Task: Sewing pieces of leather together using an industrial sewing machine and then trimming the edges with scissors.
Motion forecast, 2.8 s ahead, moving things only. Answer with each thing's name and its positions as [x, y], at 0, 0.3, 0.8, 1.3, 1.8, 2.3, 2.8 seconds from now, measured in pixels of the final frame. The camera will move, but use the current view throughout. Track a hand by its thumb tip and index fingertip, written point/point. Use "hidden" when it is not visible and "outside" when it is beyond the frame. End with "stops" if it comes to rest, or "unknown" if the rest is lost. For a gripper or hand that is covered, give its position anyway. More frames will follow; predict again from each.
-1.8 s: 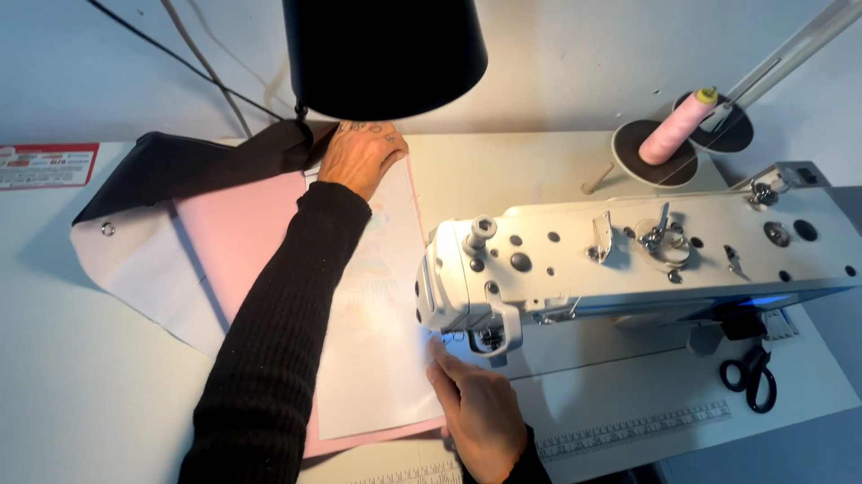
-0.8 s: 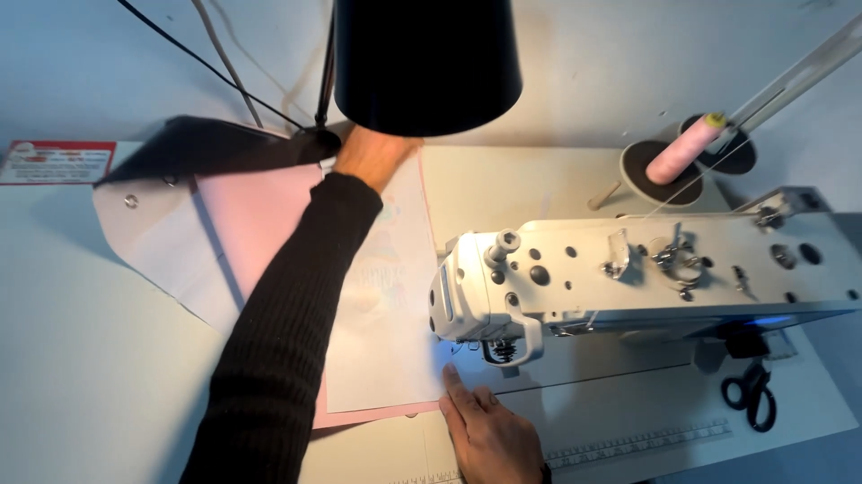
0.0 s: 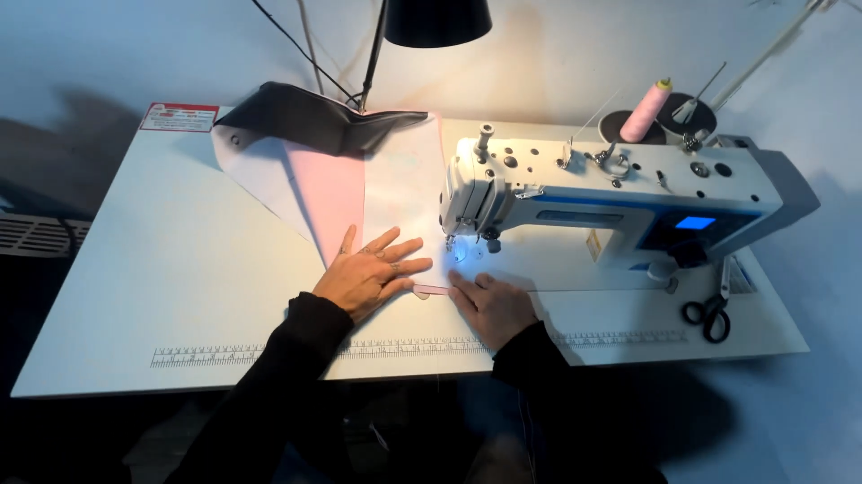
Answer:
pink, white and black leather piece: [343, 188] [344, 190] [339, 170] [344, 164] [340, 157] [341, 160] [331, 166]
left hand: [413, 288]/[428, 268] [414, 278]/[428, 258] [409, 252]/[427, 234] [409, 243]/[426, 232] [407, 234]/[424, 224] [407, 248]/[424, 237] [409, 248]/[422, 231]
right hand: [456, 298]/[455, 278] [458, 284]/[455, 266] [457, 272]/[453, 252] [596, 277]/[615, 256] [631, 290]/[640, 278] [633, 293]/[641, 278] [624, 298]/[652, 271]

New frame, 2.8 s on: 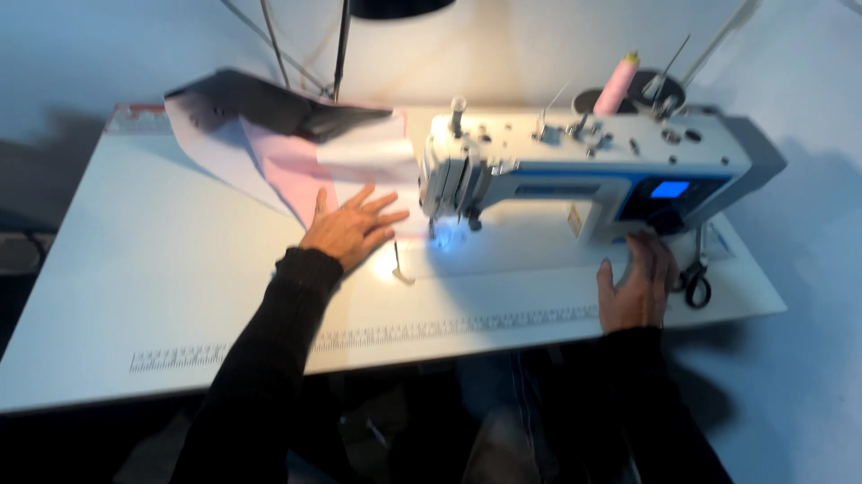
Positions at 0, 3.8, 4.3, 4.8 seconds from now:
pink, white and black leather piece: [307, 159] [262, 465] [140, 365] [28, 274]
left hand: [391, 235]/[404, 219] outside/[306, 454] unknown
right hand: [606, 268]/[630, 239] [368, 354]/[376, 381] [415, 453]/[411, 408] [527, 401]/[527, 393]

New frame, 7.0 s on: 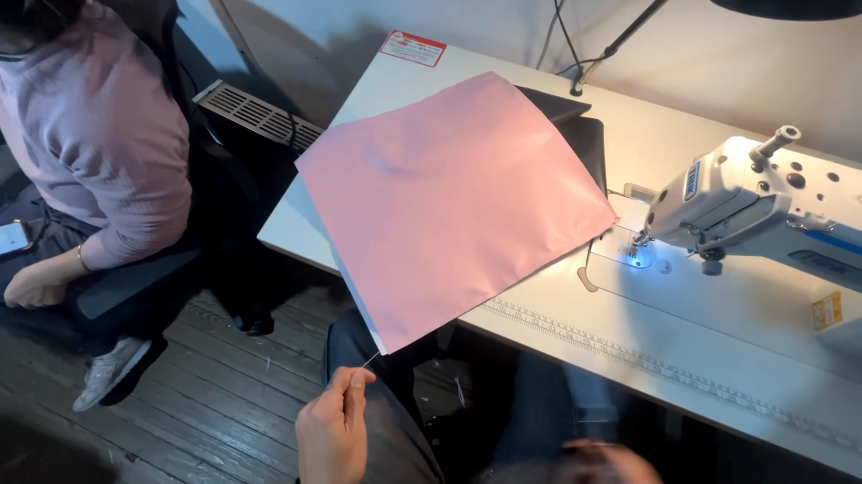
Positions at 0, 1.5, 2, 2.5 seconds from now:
pink, white and black leather piece: [451, 208] [449, 200] [465, 211] [469, 214]
left hand: [359, 372]/[365, 375] [508, 311]/[449, 268] [408, 356]/[361, 320] [389, 370]/[396, 376]

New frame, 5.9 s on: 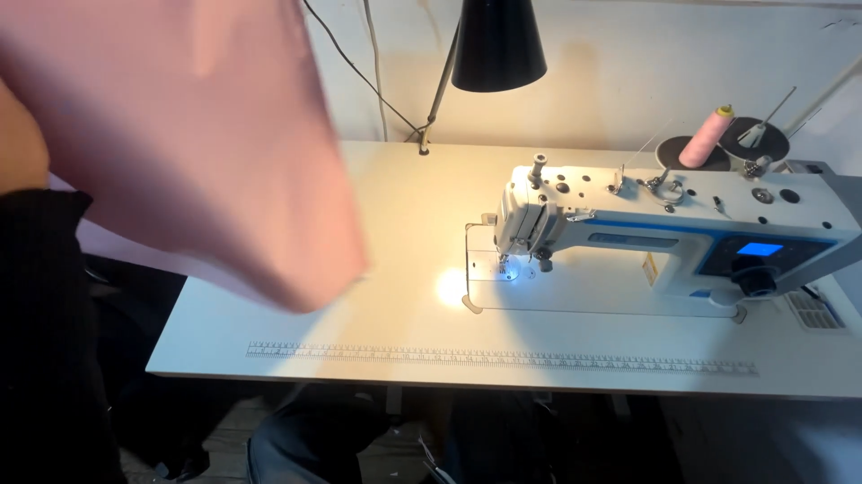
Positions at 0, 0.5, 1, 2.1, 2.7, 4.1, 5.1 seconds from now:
pink, white and black leather piece: [195, 155] [325, 283] [330, 286] [312, 298] [312, 307] [309, 318] [308, 317]
black-handled scissors: hidden hidden hidden [453, 449] [470, 445] [476, 439] [483, 440]
left hand: [327, 163]/[326, 148] [399, 388]/[398, 378] [391, 401]/[400, 380] [427, 352]/[447, 339] [440, 355]/[445, 351] stops

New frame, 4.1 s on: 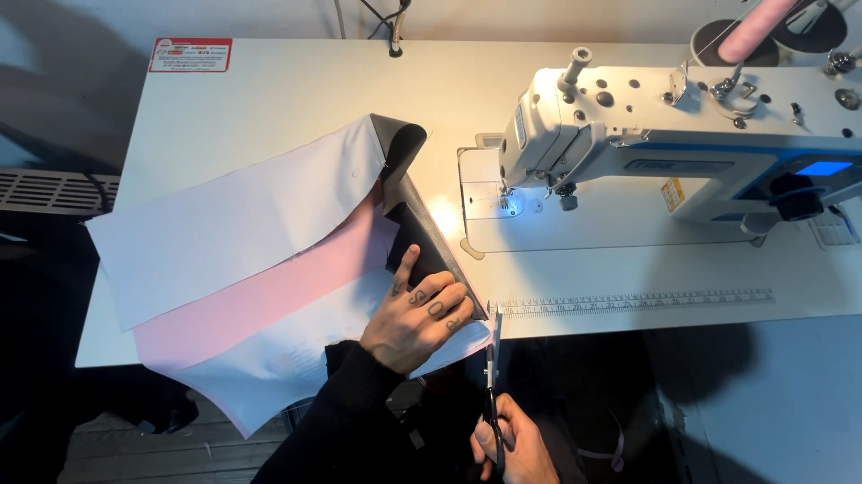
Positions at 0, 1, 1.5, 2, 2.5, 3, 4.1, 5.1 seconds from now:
pink, white and black leather piece: [290, 276] [288, 272] [290, 276] [289, 276] [285, 275] [287, 273] [298, 289] [312, 315]
black-handled scissors: [492, 380] [498, 380] [501, 378] [509, 369] [509, 364] [505, 356] [489, 358] [489, 385]
left hand: [456, 306]/[463, 302] [454, 307]/[463, 302] [453, 308]/[463, 302] [448, 305]/[456, 311] [454, 309]/[464, 309] [457, 313]/[464, 313] [463, 352]/[461, 348] [470, 424]/[472, 425]
right hand: [479, 421]/[487, 428] [497, 426]/[505, 429] [500, 425]/[511, 428] [515, 417]/[525, 419] [514, 410]/[529, 413] [510, 403]/[528, 408] [490, 403]/[504, 410] [480, 431]/[493, 443]

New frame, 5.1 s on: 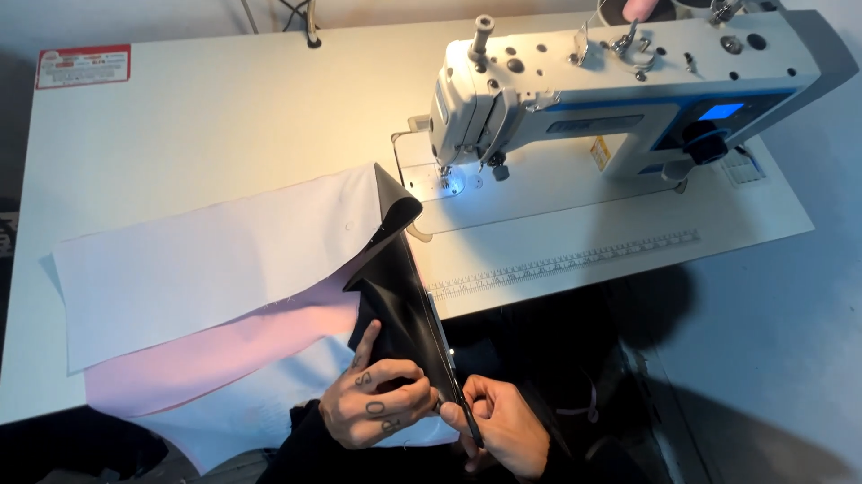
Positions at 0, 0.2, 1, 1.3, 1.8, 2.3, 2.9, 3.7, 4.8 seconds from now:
pink, white and black leather piece: [256, 323] [255, 329] [263, 350] [264, 358] [272, 370] [280, 374] [207, 333] [256, 343] [261, 352]
black-handled scissors: [450, 363] [450, 369] [447, 362] [448, 361] [449, 350] [453, 341] [486, 369] [456, 345] [458, 358]
left hand: [432, 401]/[433, 402] [434, 410]/[429, 412] [431, 431]/[435, 449] [433, 453]/[436, 460] [439, 476]/[438, 479] [434, 472]/[431, 474] [410, 249]/[411, 248] [424, 281]/[419, 279] [435, 301]/[428, 296]
right hand: [445, 407]/[460, 417] [446, 412]/[459, 421] [440, 410]/[459, 421] [438, 401]/[457, 415] [440, 398]/[460, 409] [444, 380]/[461, 393] [479, 416]/[490, 412] [445, 387]/[464, 397] [444, 400]/[465, 411]

